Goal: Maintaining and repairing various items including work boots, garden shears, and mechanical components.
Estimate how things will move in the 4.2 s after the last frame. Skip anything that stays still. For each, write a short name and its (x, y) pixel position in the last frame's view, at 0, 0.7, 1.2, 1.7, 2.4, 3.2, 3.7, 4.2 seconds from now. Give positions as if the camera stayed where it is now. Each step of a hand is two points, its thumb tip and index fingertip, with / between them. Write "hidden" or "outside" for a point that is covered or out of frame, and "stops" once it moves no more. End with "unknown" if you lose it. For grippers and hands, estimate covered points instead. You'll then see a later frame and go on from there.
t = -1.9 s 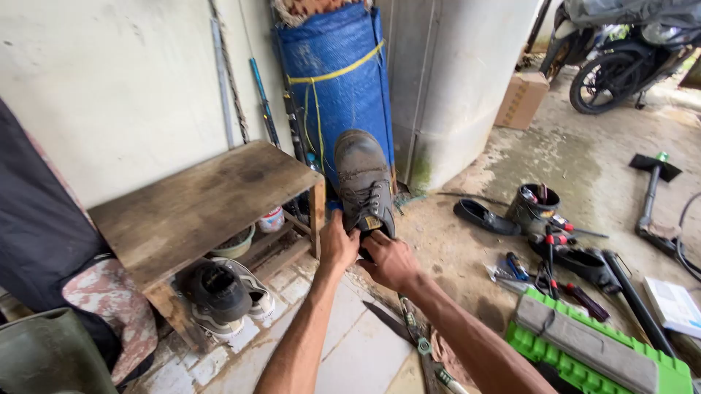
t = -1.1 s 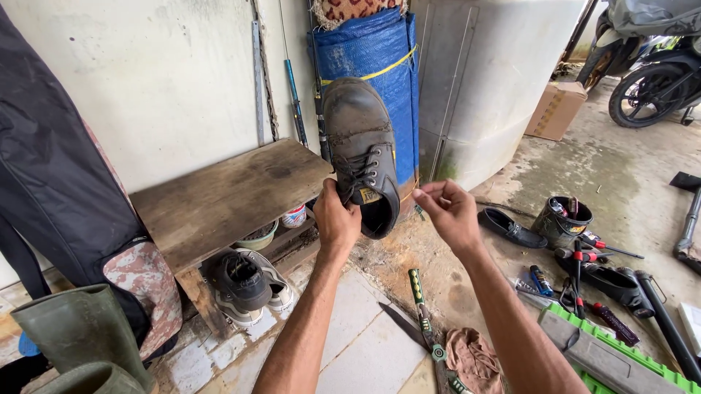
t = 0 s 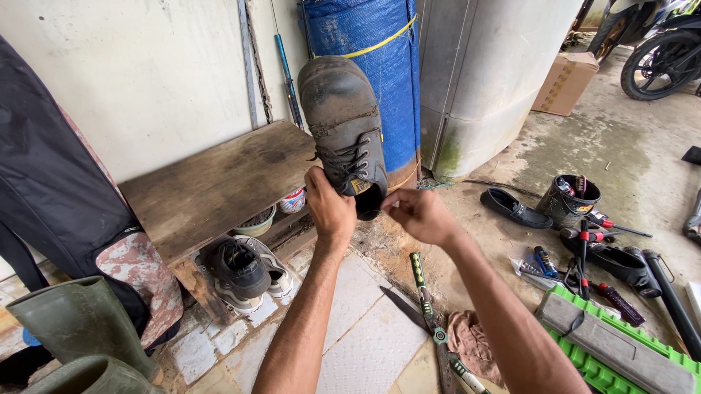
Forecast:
black leather work boot: (344, 136) (345, 141) (336, 137) (338, 136) (328, 139) (316, 142) (317, 139) (332, 140)
left hand: (345, 184)/(327, 173) (347, 189)/(328, 175) (337, 189)/(321, 175) (342, 185)/(328, 174) (330, 182)/(320, 172) (321, 188)/(308, 178) (322, 186)/(310, 177) (336, 192)/(319, 178)
right hand: (396, 208)/(387, 207) (380, 217)/(375, 218) (420, 189)/(425, 198) (411, 193)/(408, 179) (416, 188)/(411, 196) (448, 194)/(452, 200) (410, 231)/(406, 225) (379, 192)/(382, 210)

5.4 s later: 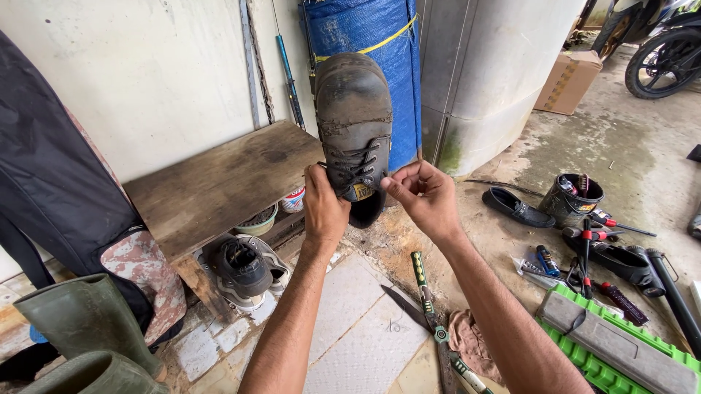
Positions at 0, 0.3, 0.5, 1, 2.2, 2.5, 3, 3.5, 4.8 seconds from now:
black leather work boot: (354, 137) (367, 137) (364, 137) (364, 139) (262, 155) (298, 181) (340, 226) (304, 236) (263, 237)
left hand: (343, 193)/(324, 168) (349, 195)/(332, 172) (350, 196)/(336, 175) (352, 198)/(335, 175) (257, 214)/(232, 194) (295, 221)/(267, 204) (340, 248)/(316, 243) (304, 250)/(282, 244) (243, 244)/(226, 244)
right hand: (387, 182)/(396, 185) (372, 187)/(396, 181) (382, 184)/(396, 181) (393, 177)/(397, 181) (294, 210)/(306, 191) (327, 217)/(335, 202) (366, 244)/(373, 241) (328, 242)/(331, 240) (253, 241)/(263, 216)

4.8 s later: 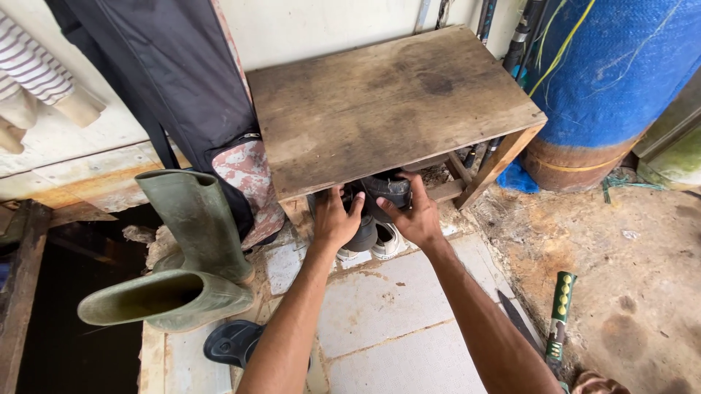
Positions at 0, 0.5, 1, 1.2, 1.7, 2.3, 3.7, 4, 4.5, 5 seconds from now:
black leather work boot: (386, 193) (343, 198) (339, 199) (345, 199) (356, 201) stops
green-handled garden shears: (554, 356) (554, 356) (554, 356) (554, 356) (554, 356) (554, 356) outside outside outside outside
left hand: (362, 195)/(341, 185) (336, 220)/(314, 190) (340, 222)/(318, 204) (346, 217)/(327, 209) (453, 231)/(439, 197) (623, 343)/(619, 309) (554, 338)/(545, 314) (564, 336)/(554, 312) (615, 331)/(598, 317) (603, 316)/(546, 258)
right hand: (378, 204)/(399, 173) (327, 209)/(364, 177) (342, 213)/(371, 179) (352, 212)/(377, 181) (475, 225)/(504, 192) (699, 378)/outside (544, 341)/(557, 347) (567, 328)/(573, 331) outside outside

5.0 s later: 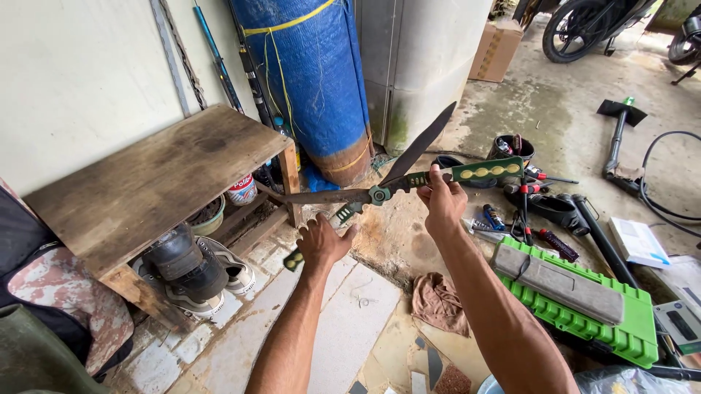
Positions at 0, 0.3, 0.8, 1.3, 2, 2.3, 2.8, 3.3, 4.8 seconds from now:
green-handled garden shears: (379, 195) (377, 179) (336, 100) (322, 100) (321, 86) (335, 97) (331, 137) (325, 141) (334, 120)
left hand: (356, 228)/(320, 215) (345, 201)/(327, 200) (304, 138)/(280, 136) (296, 152)/(273, 149) (320, 152)/(329, 168) (339, 153)/(332, 167) (360, 147)/(339, 163) (353, 147)/(333, 159) (359, 177)/(351, 170)
right hand: (436, 166)/(435, 177) (443, 156)/(438, 167) (425, 120)/(460, 81) (402, 142)/(428, 137) (361, 162)/(361, 179) (360, 161)/(370, 190) (364, 187)/(377, 211) (359, 189)/(375, 208) (364, 149)/(385, 129)

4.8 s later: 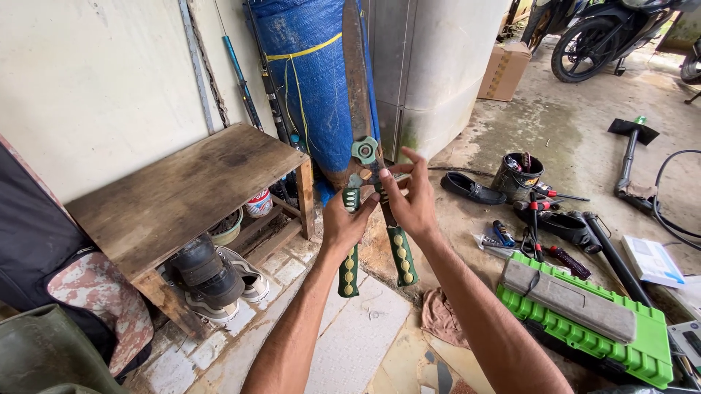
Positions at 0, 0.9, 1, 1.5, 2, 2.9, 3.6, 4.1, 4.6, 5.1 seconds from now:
green-handled garden shears: (366, 151) (385, 160) (388, 161) (389, 163) (374, 164) (334, 153) (360, 153) stops
left hand: (378, 197)/(369, 190) (387, 206)/(371, 205) (385, 213)/(370, 203) (388, 233)/(392, 208) (379, 226)/(382, 223) (335, 202)/(338, 189) (354, 202)/(358, 194) stops
right hand: (384, 172)/(402, 153) (374, 164)/(396, 143) (376, 165)/(398, 145) (383, 165)/(398, 150) (365, 168)/(381, 154) (385, 183)/(384, 218) (365, 170)/(369, 160) (372, 168)/(373, 162) (365, 169)/(373, 163) (376, 164)/(377, 155)

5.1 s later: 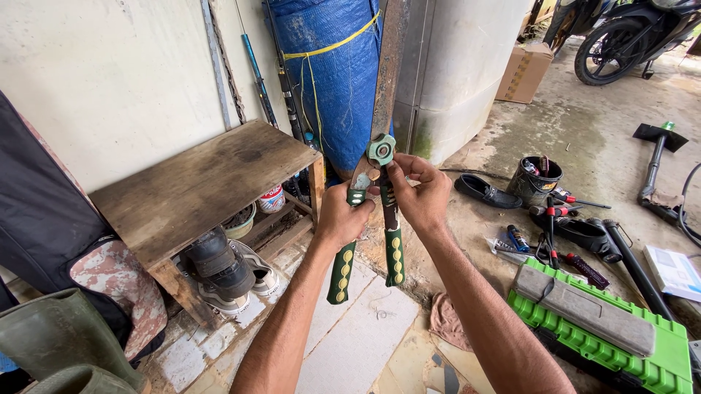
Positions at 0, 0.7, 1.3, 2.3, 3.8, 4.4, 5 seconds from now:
green-handled garden shears: (381, 151) (376, 141) (381, 143) (385, 146) (358, 133) (349, 143) (354, 148)
left hand: (373, 204)/(377, 194) (377, 200)/(382, 189) (378, 201)/(384, 189) (381, 200)/(384, 192) (355, 175)/(364, 179) (335, 171)/(346, 191) (361, 167)/(362, 189)
right hand: (392, 163)/(394, 154) (390, 166)/(395, 154) (392, 164)/(397, 156) (405, 158)/(403, 154) (384, 178)/(374, 205) (374, 190)/(367, 217) (378, 191)/(375, 217)

